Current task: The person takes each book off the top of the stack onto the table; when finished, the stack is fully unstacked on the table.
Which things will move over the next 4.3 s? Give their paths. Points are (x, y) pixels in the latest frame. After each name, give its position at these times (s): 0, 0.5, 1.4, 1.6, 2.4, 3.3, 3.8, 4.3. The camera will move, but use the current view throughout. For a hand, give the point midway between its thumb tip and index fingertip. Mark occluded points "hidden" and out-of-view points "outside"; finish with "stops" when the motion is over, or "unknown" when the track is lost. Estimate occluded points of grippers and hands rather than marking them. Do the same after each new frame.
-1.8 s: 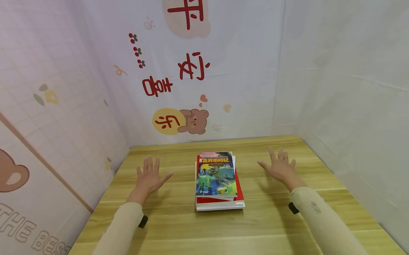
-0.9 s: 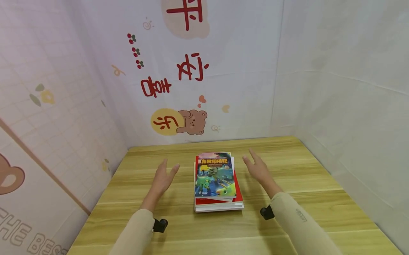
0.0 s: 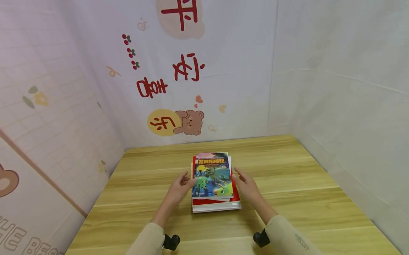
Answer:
dark green and blue comic book: (212, 175) (212, 175) (209, 173) (209, 173) (203, 172) (162, 157) (149, 163) (143, 164)
left hand: (191, 177) (197, 185) (193, 182) (193, 183) (184, 181) (145, 167) (132, 170) (124, 169)
right hand: (234, 173) (231, 176) (231, 179) stops

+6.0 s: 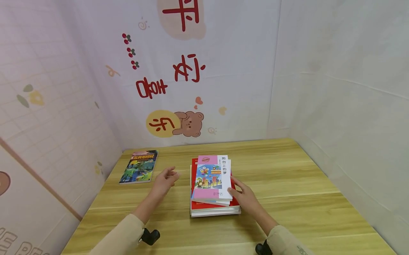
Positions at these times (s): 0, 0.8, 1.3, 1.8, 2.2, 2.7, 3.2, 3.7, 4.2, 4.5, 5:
pink and white book: (212, 177) (212, 180) (211, 180) (208, 178) (203, 178) (187, 165) (174, 157) (172, 162) stops
left hand: (177, 172) (194, 191) (193, 191) (190, 191) (183, 189) (169, 177) (158, 167) (157, 169) (155, 166) (154, 164) (168, 167)

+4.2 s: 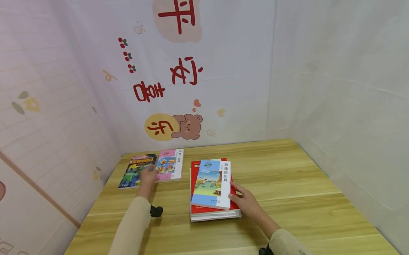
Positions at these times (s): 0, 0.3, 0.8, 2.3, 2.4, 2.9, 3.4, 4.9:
light blue and white book: (212, 184) (212, 184) (212, 184) (209, 190) (209, 190) (209, 190) (201, 191) (149, 195)
left hand: (154, 169) (152, 168) (167, 171) (193, 195) (193, 195) (190, 196) (182, 196) (127, 208)

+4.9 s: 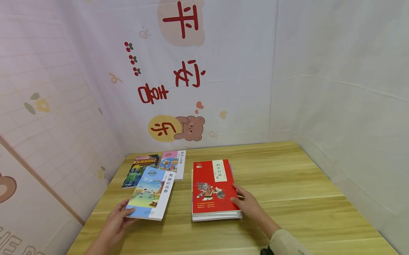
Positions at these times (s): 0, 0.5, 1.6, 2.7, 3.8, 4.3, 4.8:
light blue and white book: (151, 193) (131, 209) hidden (123, 209) stops
red book: (214, 186) (214, 186) (214, 186) (214, 186) (207, 191) (208, 190) (206, 188)
left hand: (130, 206) (107, 224) unknown

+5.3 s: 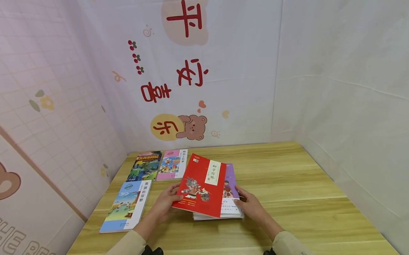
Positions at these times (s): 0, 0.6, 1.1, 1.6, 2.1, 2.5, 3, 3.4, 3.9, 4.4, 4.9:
red book: (201, 185) (171, 182) (163, 206) (168, 206) stops
purple book: (229, 188) (229, 188) (229, 188) (229, 188) (229, 188) (229, 188) (229, 188) (214, 191) (218, 190) (222, 186) (221, 187)
left hand: (181, 191) (150, 192) (140, 215) (149, 210) (163, 196) (180, 193) (192, 197) (194, 200) (196, 198) stops

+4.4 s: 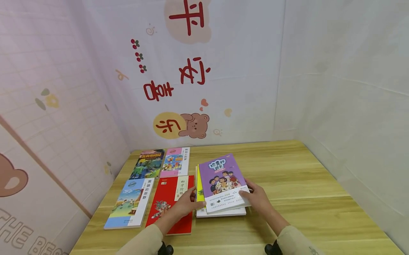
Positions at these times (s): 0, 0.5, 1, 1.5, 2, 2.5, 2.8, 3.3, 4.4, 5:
purple book: (224, 183) (223, 184) (223, 183) (229, 173) (245, 155) (254, 153) (252, 156) (248, 156) stops
right hand: (243, 187) (245, 192) (243, 189) (249, 177) (263, 161) (272, 158) (268, 160) (266, 156) (243, 175) (240, 187)

